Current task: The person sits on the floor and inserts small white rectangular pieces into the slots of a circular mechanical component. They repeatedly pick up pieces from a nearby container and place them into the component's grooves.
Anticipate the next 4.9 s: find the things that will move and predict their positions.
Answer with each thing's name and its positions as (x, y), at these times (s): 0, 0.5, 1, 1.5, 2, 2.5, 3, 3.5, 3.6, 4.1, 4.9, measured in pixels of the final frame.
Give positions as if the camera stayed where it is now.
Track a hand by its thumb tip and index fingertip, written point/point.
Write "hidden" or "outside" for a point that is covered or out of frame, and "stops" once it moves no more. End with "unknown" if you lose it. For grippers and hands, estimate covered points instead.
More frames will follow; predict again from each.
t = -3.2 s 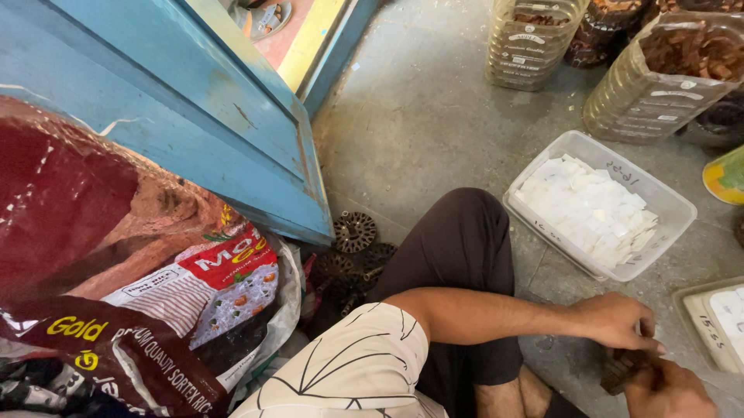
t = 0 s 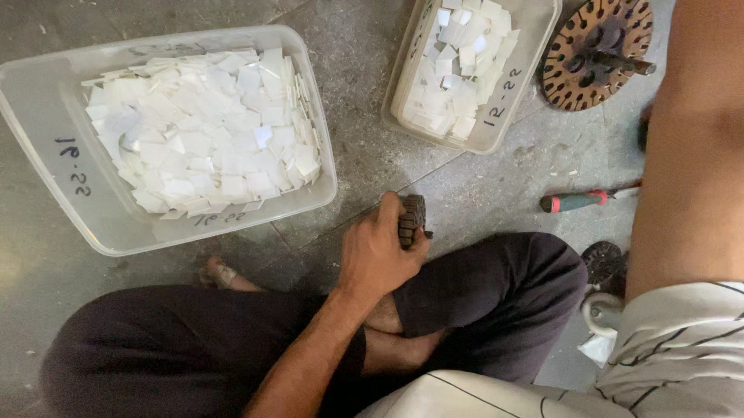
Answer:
slotted metal stator disc with shaft: (412, 221) (411, 221) (410, 228) (441, 228) (431, 233) (424, 234) (425, 240) (437, 244) (435, 240) (421, 214) (405, 196)
white insulation piece: hidden hidden (493, 173) (448, 220) (445, 226) hidden hidden hidden hidden hidden hidden
left hand: (423, 233)/(399, 212) (423, 232)/(398, 209) (391, 201)/(393, 189) (429, 226)/(436, 200) (427, 222)/(420, 231) (413, 219)/(411, 216) (411, 232)/(411, 220) (425, 240)/(432, 223) (426, 234)/(428, 220) (412, 199)/(410, 198) (388, 169)/(394, 165)

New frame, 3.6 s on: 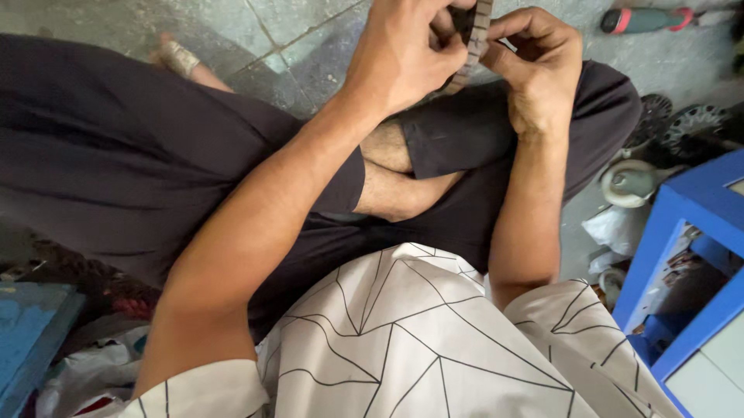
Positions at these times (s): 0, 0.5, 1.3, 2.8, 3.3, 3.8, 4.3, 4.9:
slotted metal stator disc with shaft: (471, 42) outside outside outside (443, 10) stops
small stack of white insulation pieces: hidden hidden hidden hidden hidden (478, 26) outside outside
left hand: (458, 35)/(465, 9) outside outside outside outside (499, 28)/outside outside outside
right hand: (478, 46)/(492, 34) outside outside unknown

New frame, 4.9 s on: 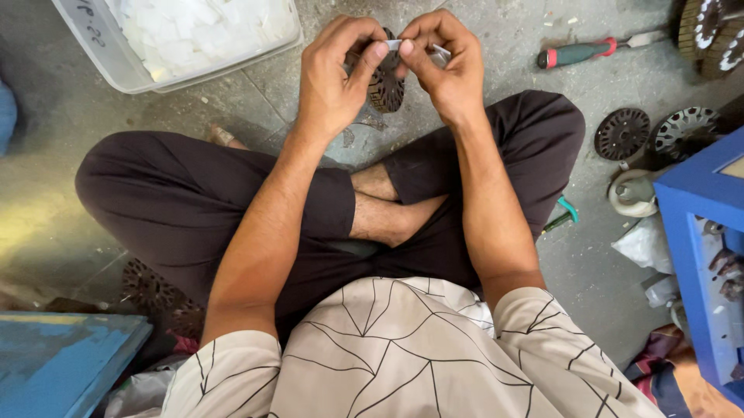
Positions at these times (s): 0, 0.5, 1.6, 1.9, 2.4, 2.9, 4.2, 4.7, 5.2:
slotted metal stator disc with shaft: (386, 79) (386, 79) (382, 63) (381, 65) (378, 69) (361, 76) (361, 76) (361, 76) (372, 68)
small stack of white insulation pieces: (438, 55) (428, 58) (401, 78) (405, 76) (410, 73) (415, 70) (431, 37) (420, 47) hidden
left hand: (388, 42)/(378, 38) (382, 58)/(379, 59) (370, 50)/(367, 42) (371, 49)/(370, 45) (363, 66)/(367, 48) (398, 62)/(395, 46) (380, 25)/(373, 20) (378, 35)/(366, 38) (379, 32)/(370, 28)
right hand: (400, 43)/(407, 36) (391, 57)/(401, 55) (390, 70)/(388, 52) (391, 68)/(388, 51) (391, 66)/(393, 59) (431, 5)/(387, 18) (399, 24)/(405, 20) (392, 34)/(395, 28) (400, 43)/(400, 31)

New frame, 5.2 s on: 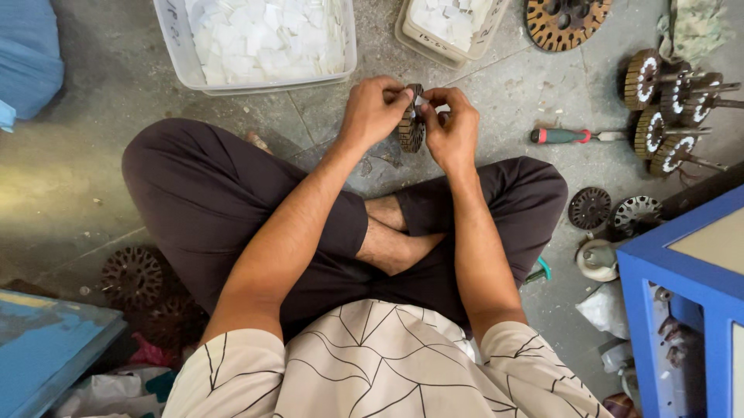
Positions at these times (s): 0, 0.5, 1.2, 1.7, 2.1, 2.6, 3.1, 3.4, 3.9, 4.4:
small stack of white insulation pieces: hidden hidden hidden hidden (447, 119) (454, 113) (461, 107) (454, 120) (450, 127) hidden
left hand: (411, 92)/(403, 88) (410, 99)/(407, 98) (401, 108)/(405, 98) (426, 116)/(430, 102) (426, 94)/(423, 86) (420, 90)/(424, 84) (417, 84)/(419, 79) (423, 90)/(427, 71) (431, 96)/(426, 90) (425, 102)/(422, 101)
right hand: (428, 104)/(430, 95) (423, 110)/(423, 104) (421, 112)/(424, 109) (458, 83)/(429, 82) (454, 89)/(432, 86) (431, 96)/(435, 95) (473, 89)/(461, 95) (459, 92)/(450, 96) (446, 96)/(444, 95) (439, 98)/(439, 99)

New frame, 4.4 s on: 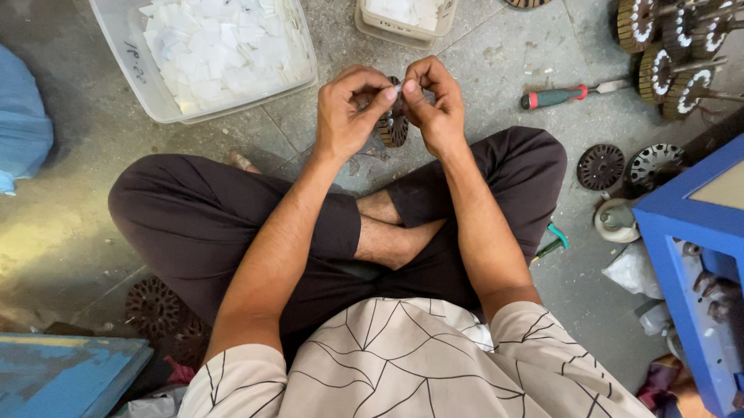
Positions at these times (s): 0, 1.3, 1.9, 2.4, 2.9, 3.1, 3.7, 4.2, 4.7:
small stack of white insulation pieces: hidden hidden hidden (416, 111) (430, 113) (433, 103) hidden hidden hidden
white insulation piece: (398, 88) hidden (394, 104) hidden hidden hidden hidden hidden hidden
left hand: (393, 90)/(391, 89) (377, 97)/(378, 88) (374, 110)/(378, 89) (393, 101)/(397, 81) (396, 92)/(392, 88) (393, 90)/(389, 86) (383, 96)/(382, 97) (384, 92)/(377, 82) (379, 94)/(379, 87)
right hand: (407, 83)/(409, 84) (399, 107)/(396, 99) (402, 105)/(403, 98) (430, 74)/(403, 69) (427, 75)/(406, 72) (406, 89)/(408, 83) (396, 96)/(402, 93) (401, 95)/(400, 87) (402, 101)/(399, 95)

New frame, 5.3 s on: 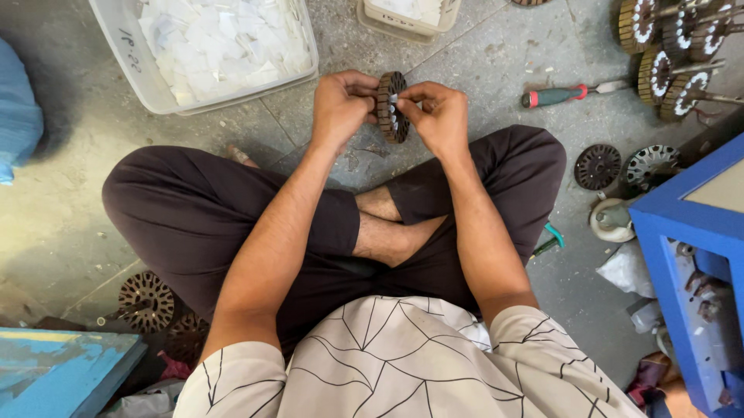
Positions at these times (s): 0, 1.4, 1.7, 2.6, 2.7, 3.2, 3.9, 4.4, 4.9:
slotted metal stator disc with shaft: (393, 107) (403, 129) (403, 129) (392, 115) (391, 101) (391, 91) (399, 96) (420, 103) (408, 98)
left hand: (372, 99)/(379, 85) (386, 93)/(384, 85) (388, 96)/(384, 92) (388, 89)/(383, 94) (383, 88)/(380, 93) (378, 85)/(377, 82) (385, 98)/(390, 84) (415, 111)/(417, 93) (411, 97)/(404, 99)
right hand: (402, 102)/(403, 96) (403, 93)/(409, 83) (392, 98)/(399, 96) (408, 99)/(409, 87) (402, 99)/(404, 90) (400, 93)/(399, 83) (408, 97)/(409, 91) (436, 109)/(438, 103) (421, 99)/(425, 94)

